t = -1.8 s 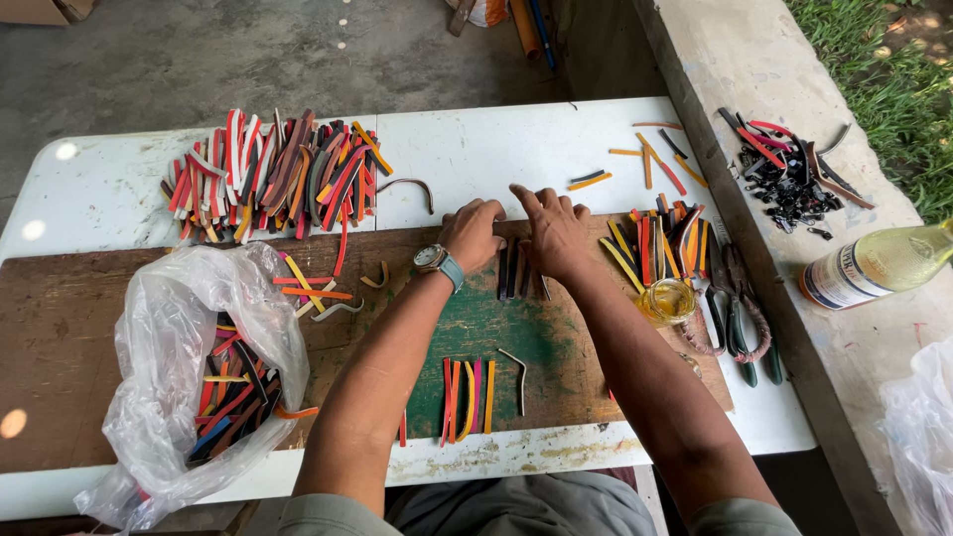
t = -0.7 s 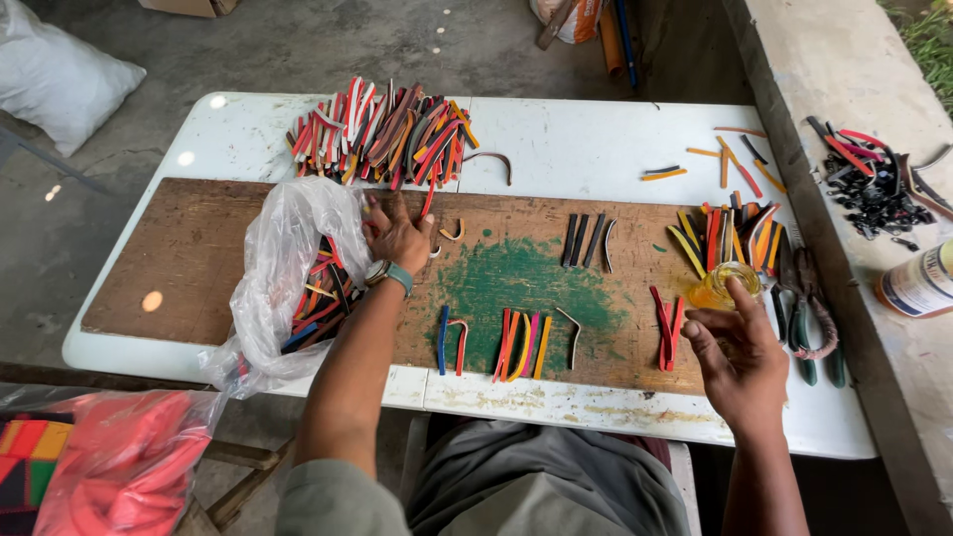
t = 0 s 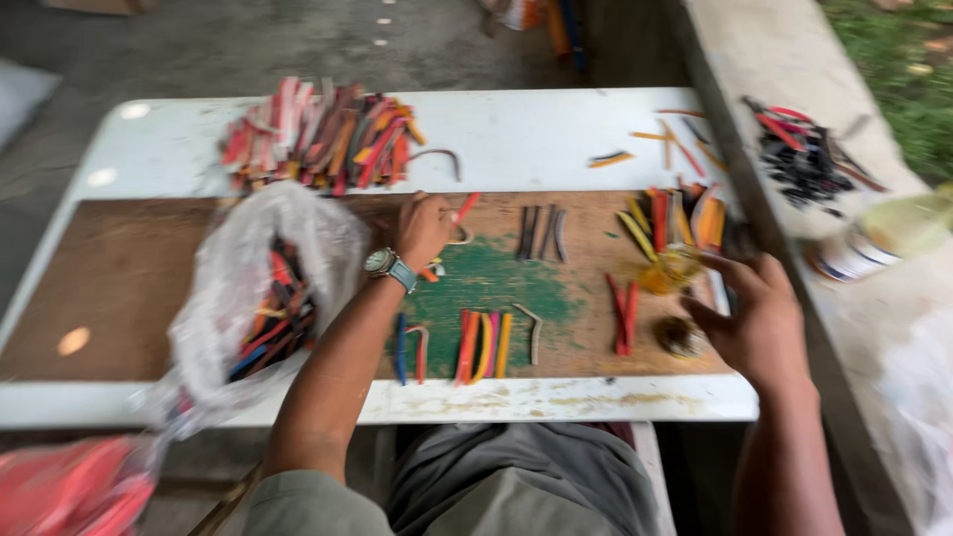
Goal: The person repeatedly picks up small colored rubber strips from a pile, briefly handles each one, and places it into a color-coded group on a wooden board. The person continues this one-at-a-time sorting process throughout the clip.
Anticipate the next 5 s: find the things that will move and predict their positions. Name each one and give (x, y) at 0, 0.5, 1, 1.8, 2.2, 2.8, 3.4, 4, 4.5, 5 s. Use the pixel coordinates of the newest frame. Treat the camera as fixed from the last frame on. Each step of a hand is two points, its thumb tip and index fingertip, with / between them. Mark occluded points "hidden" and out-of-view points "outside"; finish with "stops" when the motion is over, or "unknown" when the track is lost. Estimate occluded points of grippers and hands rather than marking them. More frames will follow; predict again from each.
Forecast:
long red rubber strip: (466, 208) (475, 207) (468, 243) (563, 361) (562, 359) (562, 356) (568, 335) (573, 337) (570, 353) (608, 329)
yellow rubber strip: (431, 251) (423, 243) (413, 234) stops
left hand: (450, 212)/(445, 212) (458, 221)/(466, 211) (470, 255)/(472, 230) (546, 372)/(568, 321) (543, 365)/(565, 314) (541, 362)/(563, 314) (548, 362)/(562, 297) (545, 369)/(566, 290) (545, 384)/(564, 304) (596, 350)/(604, 296)
right hand: (688, 304)/(706, 258) (699, 315)/(688, 275) (696, 313)/(693, 274) (611, 410)/(596, 325) (598, 407)/(594, 340) (587, 420)/(576, 355) (573, 413)/(568, 356) (573, 454)/(556, 401) (568, 432)/(560, 380) (717, 360)/(748, 312)

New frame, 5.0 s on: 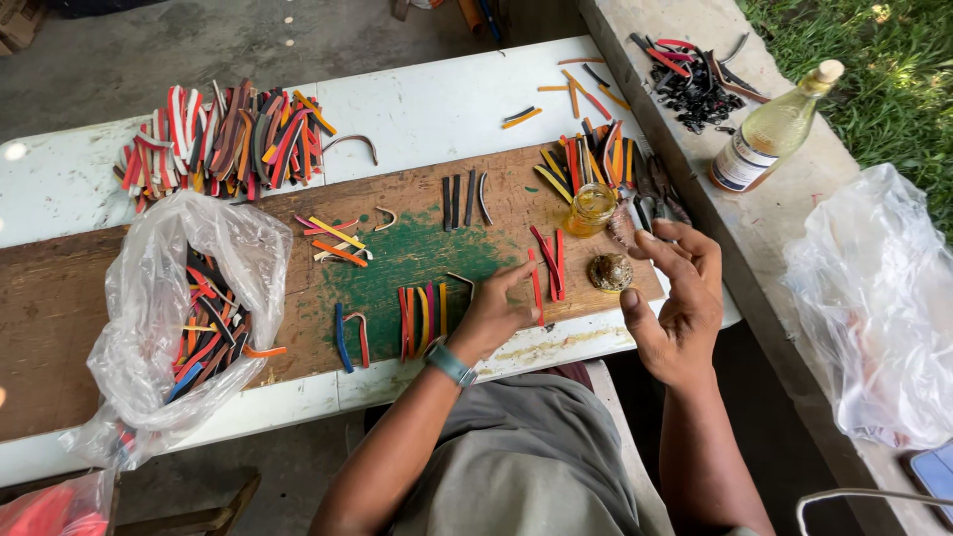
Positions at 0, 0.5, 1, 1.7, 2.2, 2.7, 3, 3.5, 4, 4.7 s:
long red rubber strip: (536, 287) (512, 278) stops
orange rubber strip: (340, 253) (340, 253) (340, 253) (340, 261) (373, 267) (417, 287) (453, 308) (454, 312) (457, 313) (451, 323)
left hand: (536, 312)/(534, 260) (531, 289)/(517, 240) (353, 254)/(349, 240) (350, 264)/(353, 262) (398, 259)/(397, 231) (440, 287)/(441, 247) (466, 309)/(470, 260) (467, 315)/(474, 264) (467, 314)/(472, 266) (458, 321)/(466, 279)
right hand: (625, 290)/(643, 240) (629, 288)/(650, 249) (614, 275)/(622, 229) (603, 247)/(597, 205) (608, 255)/(597, 220) (574, 299)/(563, 237) (513, 348)/(494, 272) (508, 341)/(494, 279) (507, 351)/(487, 299) (504, 328)/(494, 268)

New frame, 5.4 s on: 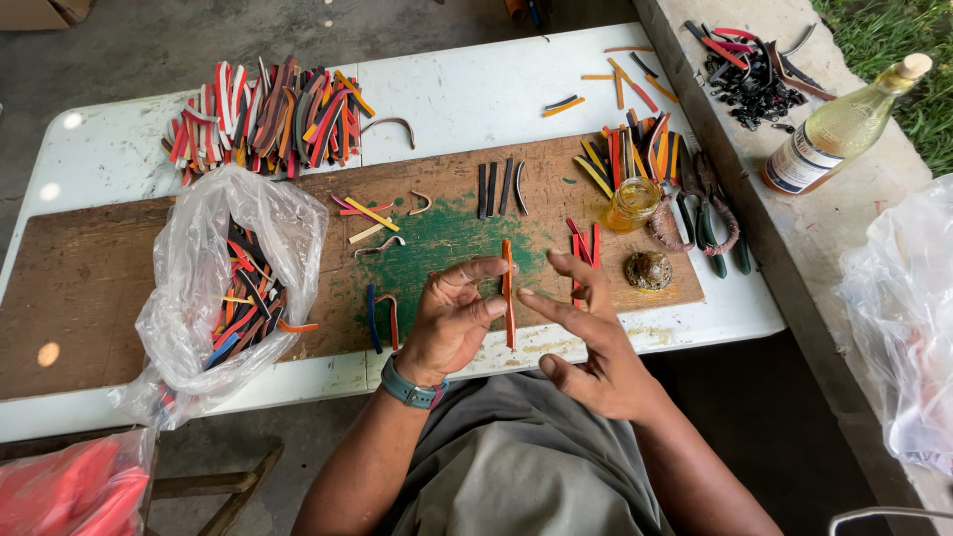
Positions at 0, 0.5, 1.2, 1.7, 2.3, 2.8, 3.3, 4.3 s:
orange rubber strip: (509, 293) (495, 267) (509, 271) (488, 276) (513, 270) (511, 280) (492, 291) (386, 316)
left hand: (498, 303)/(501, 264) (503, 305)/(501, 236) (499, 312)/(505, 239) (491, 306)/(491, 246) (510, 304)/(516, 241) (503, 309)/(510, 253) (499, 315)/(502, 268) (415, 332)/(414, 288)
right hand: (542, 368)/(527, 301) (538, 354)/(519, 303) (538, 388)/(515, 342) (651, 224)/(649, 205) (557, 360)/(526, 300) (568, 298)/(553, 245) (615, 261)/(637, 207) (603, 275)/(623, 224)

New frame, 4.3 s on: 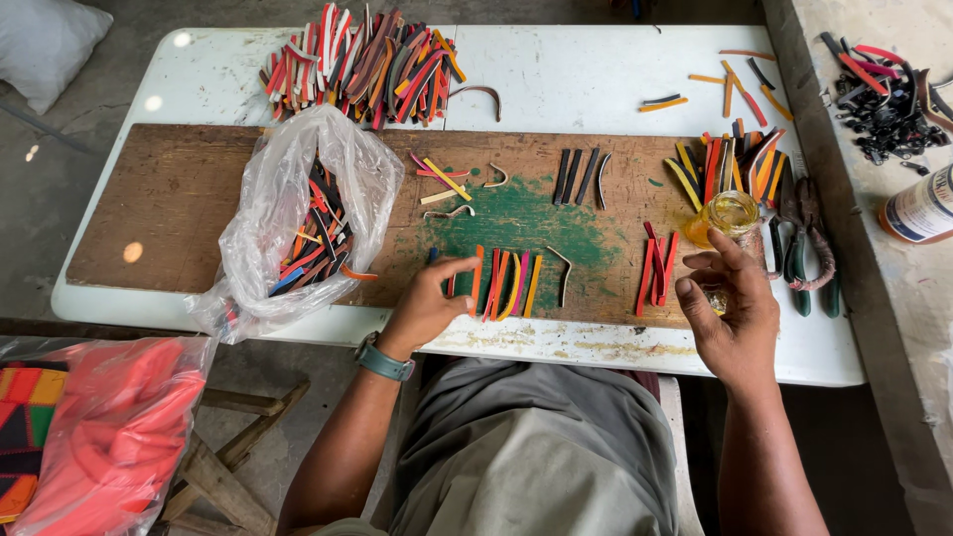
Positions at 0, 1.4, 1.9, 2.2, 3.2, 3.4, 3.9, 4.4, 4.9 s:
orange rubber strip: (476, 280) (497, 269) stops
yellow rubber strip: (447, 179) (485, 184) (579, 261) (592, 290) (577, 276) (581, 267) (580, 267) (587, 289) (486, 254)
left hand: (470, 304)/(478, 261) (486, 188)/(479, 176) (556, 274)/(574, 232) (569, 299)/(592, 255) (560, 283)/(580, 240) (559, 287)/(581, 231) (563, 290)/(583, 231) (567, 310)/(589, 251) (479, 275)/(485, 223)
right hand: (679, 285)/(713, 235) (730, 273)/(718, 233) (688, 335)/(676, 255) (637, 329)/(631, 245) (592, 364)/(582, 307) (590, 354)/(583, 304) (589, 359)/(576, 327) (602, 330)/(600, 287) (685, 298)/(713, 243)

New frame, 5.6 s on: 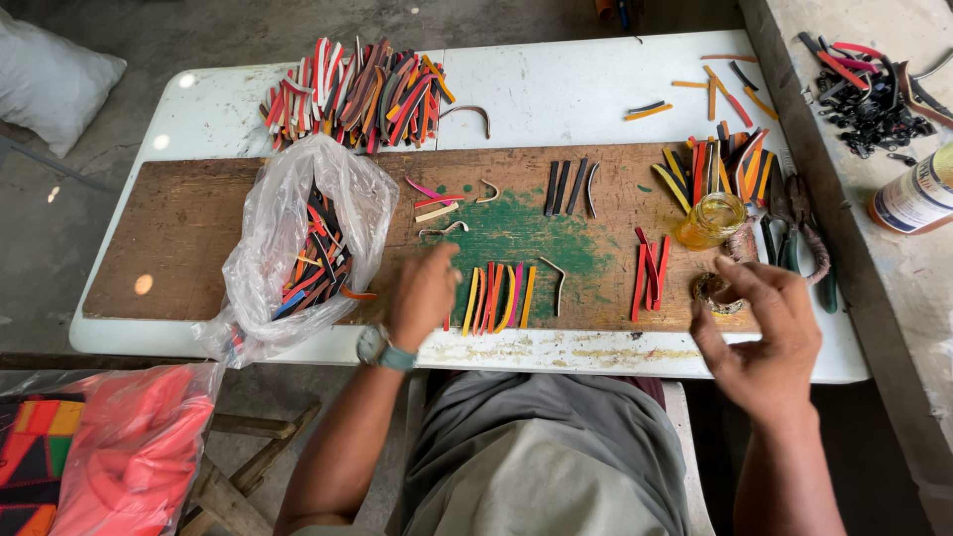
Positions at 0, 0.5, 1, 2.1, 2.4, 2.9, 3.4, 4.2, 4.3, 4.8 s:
short coral-red rubber strip: (439, 201) (451, 192) (464, 195) (689, 103) stops
short beige rubber strip: (436, 213) (436, 213) (436, 213) (485, 173) (665, 37) (690, 25) stops
curled tan rubber strip: (491, 192) (491, 192) (491, 192) (491, 192) (491, 192) (528, 197) (648, 111) (724, 65) stops
bent white-grey rubber strip: (444, 229) (444, 229) (444, 229) (444, 229) (444, 229) (444, 229) (469, 228) (564, 204) (574, 208) (551, 235)
left hand: (455, 269)/(454, 247) (440, 198)/(439, 194) (468, 195)/(467, 193) (468, 181)/(473, 175) (559, 109)/(553, 105) (525, 194)/(524, 186) (474, 219)/(467, 219) (569, 195)/(566, 185) (585, 198)/(578, 179) (560, 253)/(551, 245)
right hand: (700, 304)/(725, 261) (737, 254)/(752, 220) (736, 246)/(757, 220) (747, 259)/(759, 228) (729, 269)/(740, 237) (644, 245)/(661, 209) (655, 132)/(675, 92) (587, 238)/(578, 206) (593, 241)/(580, 211) (665, 243)/(702, 188)

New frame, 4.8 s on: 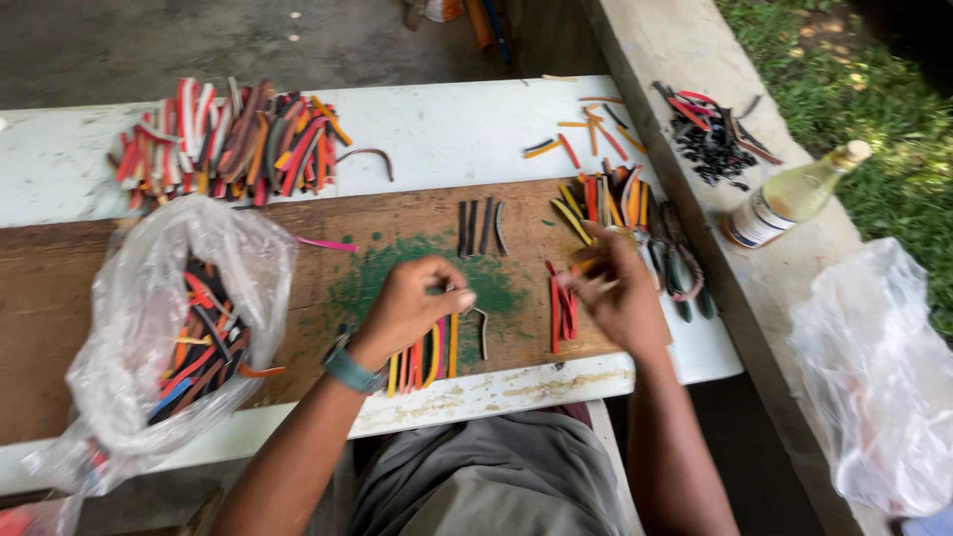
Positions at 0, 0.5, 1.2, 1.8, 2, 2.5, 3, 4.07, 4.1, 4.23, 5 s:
bent white-grey rubber strip: (456, 292) (486, 312) (510, 324) (521, 315) (511, 322) (503, 323) (492, 338) (507, 362) (507, 362) (506, 361) (490, 372)
left hand: (467, 299)/(457, 291) (462, 319)/(463, 308) (503, 317)/(501, 298) (487, 308)/(485, 293) (512, 329)/(504, 304) (499, 323)/(488, 309) (476, 325)/(477, 292) (486, 346)/(485, 325) (487, 348)/(486, 328) (486, 344)/(489, 322) (467, 326)/(473, 325)
right hand: (563, 281)/(587, 228) (613, 300)/(605, 257) (564, 286)/(588, 233) (528, 311)/(554, 238) (531, 318)/(537, 236) (511, 308)/(515, 250) (516, 343)/(510, 297) (505, 327)/(528, 268) (505, 326)/(528, 266) (505, 324)/(526, 264) (505, 378)/(499, 330)

